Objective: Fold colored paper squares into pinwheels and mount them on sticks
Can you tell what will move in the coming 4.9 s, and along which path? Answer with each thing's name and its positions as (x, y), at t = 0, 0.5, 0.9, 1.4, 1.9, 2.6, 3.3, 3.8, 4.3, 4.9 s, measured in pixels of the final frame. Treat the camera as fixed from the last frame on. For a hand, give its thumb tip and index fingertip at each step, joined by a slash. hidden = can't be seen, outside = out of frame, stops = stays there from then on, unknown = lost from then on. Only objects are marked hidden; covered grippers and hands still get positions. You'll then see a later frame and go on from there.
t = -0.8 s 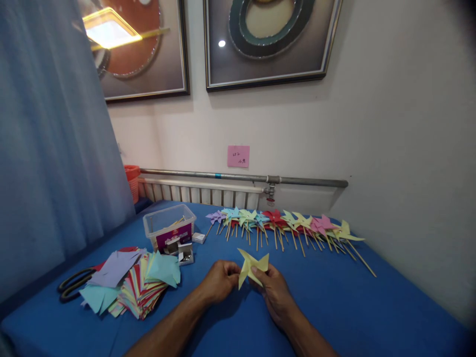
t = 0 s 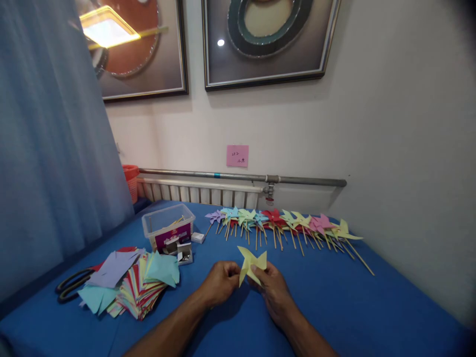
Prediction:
yellow paper pinwheel on a stick: (251, 265) (253, 264) (253, 257) (238, 239) (239, 237) (235, 237) (241, 235) (237, 235) (239, 241) (249, 244)
left hand: (243, 277)/(241, 283) (249, 281)/(243, 285) (245, 277)/(238, 281) (242, 261)/(233, 267) (241, 260)/(233, 265) (235, 256)/(228, 263) (238, 258)/(234, 265) (238, 264)/(235, 271) (247, 272)/(241, 277) (251, 281)/(243, 282)
right hand: (250, 263)/(250, 261) (251, 263)/(251, 261) (259, 255)/(261, 258) (235, 281)/(237, 291) (236, 282)/(238, 291) (235, 285)/(237, 294) (238, 279)/(240, 289) (248, 264)/(247, 264) (246, 267)/(242, 266) (240, 269)/(246, 277)

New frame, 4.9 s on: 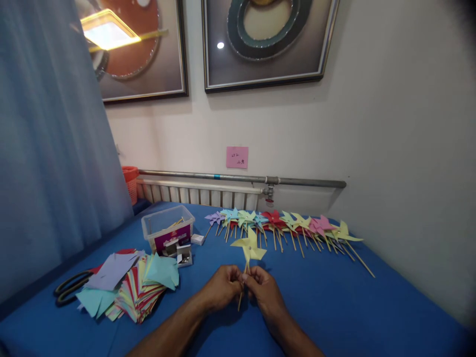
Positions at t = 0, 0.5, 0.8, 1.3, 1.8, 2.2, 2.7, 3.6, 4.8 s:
yellow paper pinwheel on a stick: (249, 246) (249, 245) (249, 246) (249, 244) (251, 245) (252, 245) (252, 247) (236, 233) (233, 232)
left hand: (251, 284)/(243, 284) (242, 282)/(241, 282) (240, 283)/(240, 280) (237, 281)/(239, 278) (236, 278)/(237, 276) (237, 279)/(238, 277) (236, 278)/(237, 277) (239, 266)/(235, 269) (244, 270)/(238, 273)
right hand: (240, 271)/(245, 279) (247, 264)/(250, 277) (249, 262)/(251, 269) (259, 256)/(261, 266) (266, 251)/(262, 259) (256, 258)/(258, 269) (267, 251)/(264, 263) (234, 283)/(238, 291) (242, 283)/(241, 288)

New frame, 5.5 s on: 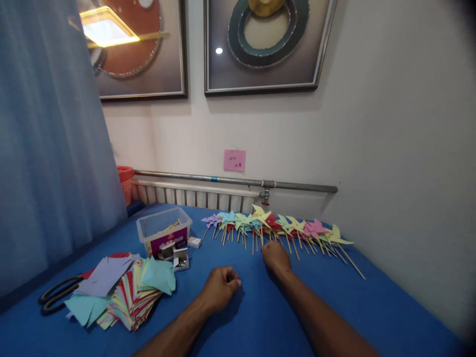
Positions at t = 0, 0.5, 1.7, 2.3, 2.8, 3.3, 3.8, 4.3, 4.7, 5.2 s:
right hand: (265, 249)/(262, 254) (261, 245)/(260, 248) (241, 289)/(242, 301) (246, 286)/(246, 295) (246, 283)/(245, 293) (245, 285)/(244, 294) stops

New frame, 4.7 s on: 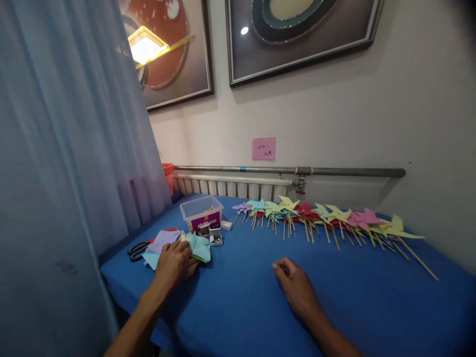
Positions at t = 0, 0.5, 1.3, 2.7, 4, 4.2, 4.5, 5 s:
light blue paper square: (199, 247) (196, 245) (265, 243) (278, 256) (274, 259) stops
left hand: (187, 252)/(191, 254) (185, 247)/(188, 248) (255, 241)/(246, 242) (268, 254)/(271, 256) (273, 254)/(263, 256) stops
right hand: (273, 262)/(274, 270) (273, 263)/(274, 271) (290, 244)/(271, 245) (276, 247)/(274, 254) (270, 252)/(267, 254) (277, 247)/(269, 249) (282, 245)/(274, 247) (272, 253)/(276, 250)

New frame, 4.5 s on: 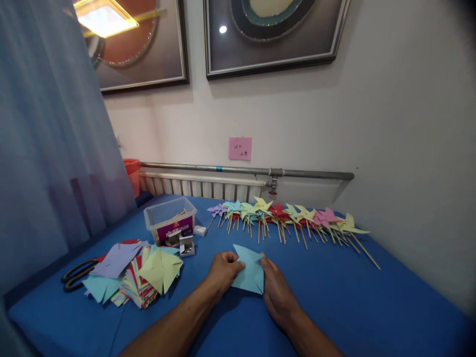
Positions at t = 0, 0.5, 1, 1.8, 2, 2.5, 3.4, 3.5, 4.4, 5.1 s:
right hand: (257, 252)/(249, 254) (248, 261)/(251, 256) (251, 257)/(253, 258) (247, 264)/(252, 259) (248, 261)/(251, 257) (248, 263)/(253, 262) (249, 266)/(252, 260) (249, 267)/(252, 261) (253, 257)/(251, 255) (248, 261)/(249, 255)

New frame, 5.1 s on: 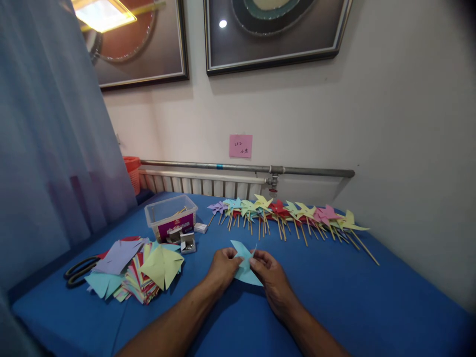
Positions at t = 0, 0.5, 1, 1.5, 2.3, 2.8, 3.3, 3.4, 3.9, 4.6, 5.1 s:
left hand: (248, 257)/(238, 261) (247, 258)/(239, 260) (249, 261)/(241, 262) (247, 258)/(240, 261) (245, 258)/(237, 259) (241, 253)/(232, 255) (246, 255)/(237, 257) (246, 255)/(238, 257) (247, 255)/(239, 258) (249, 261)/(243, 265) (189, 238)/(189, 242)
right hand: (249, 257)/(249, 252) (248, 257)/(249, 249) (246, 257)/(251, 249) (249, 257)/(252, 250) (247, 259)/(250, 247) (242, 266)/(243, 261) (246, 259)/(249, 268) (247, 259)/(250, 269) (249, 254)/(251, 251) (246, 257)/(246, 259) (248, 257)/(246, 261)

